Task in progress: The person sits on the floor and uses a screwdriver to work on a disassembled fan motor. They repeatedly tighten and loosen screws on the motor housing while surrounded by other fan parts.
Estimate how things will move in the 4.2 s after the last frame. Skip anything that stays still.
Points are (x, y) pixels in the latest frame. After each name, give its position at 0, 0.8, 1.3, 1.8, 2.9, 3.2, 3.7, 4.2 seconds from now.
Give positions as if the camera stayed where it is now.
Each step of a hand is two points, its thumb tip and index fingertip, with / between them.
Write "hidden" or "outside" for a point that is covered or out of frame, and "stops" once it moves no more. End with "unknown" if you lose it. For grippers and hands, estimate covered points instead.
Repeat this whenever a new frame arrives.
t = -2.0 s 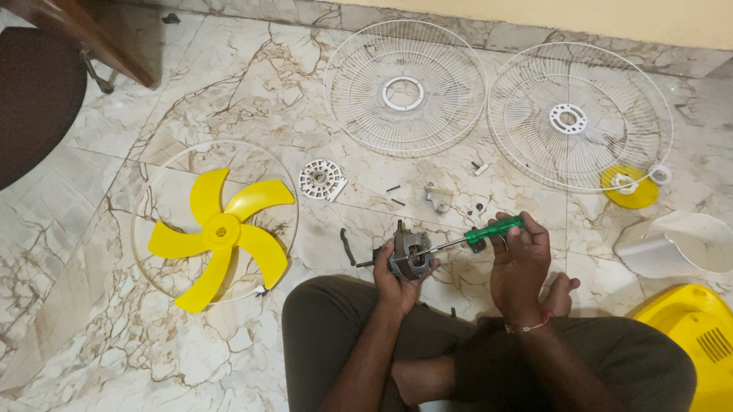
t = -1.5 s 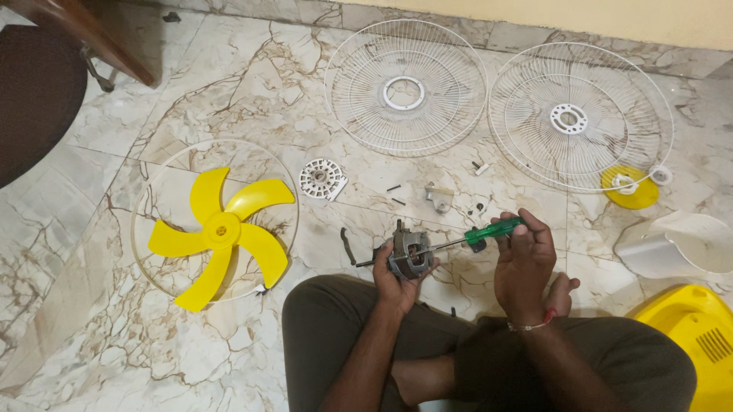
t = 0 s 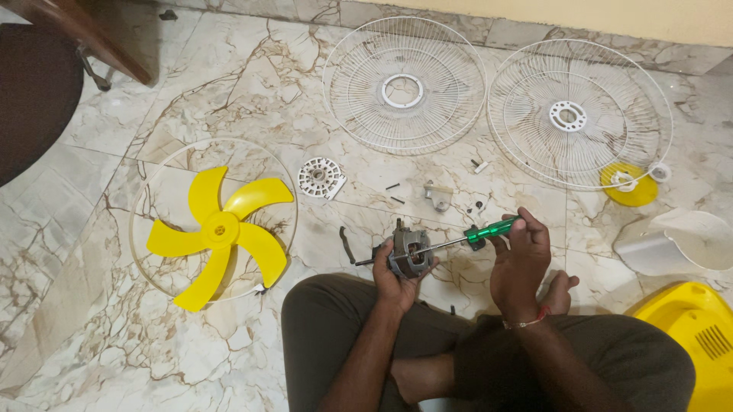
green-handled screwdriver: (472, 236) (493, 236) (477, 271) (473, 271) (466, 265) stops
left hand: (388, 242)/(407, 236) (394, 243)/(413, 236) (398, 245)/(405, 243) stops
right hand: (519, 225)/(520, 210) (536, 223)/(544, 205) (430, 265)/(432, 261) stops

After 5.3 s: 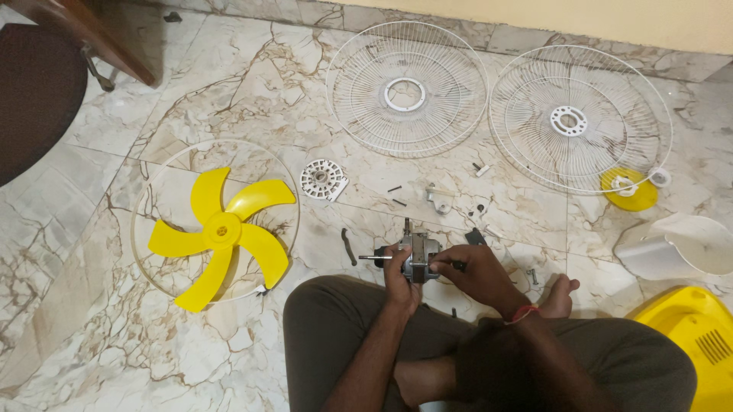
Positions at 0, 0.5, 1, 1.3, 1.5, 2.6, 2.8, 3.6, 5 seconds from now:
green-handled screwdriver: (465, 267) (466, 265) (465, 266) (481, 262) (491, 243) (478, 234) stops
left hand: (405, 248)/(404, 246) (405, 248)/(403, 247) (406, 247)/(405, 247) (400, 249)/(406, 243) (398, 245)/(409, 238) (410, 251)/(415, 239) (409, 250)/(414, 239) (404, 248)/(415, 240) (381, 242)/(410, 234)
right hand: (434, 269)/(432, 263) (433, 273)/(433, 260) (434, 269)/(434, 261) (474, 258)/(471, 235) (504, 232)/(512, 209) (501, 223)/(524, 207) (502, 224)/(526, 207) (503, 222)/(526, 206) (517, 225)/(530, 214)

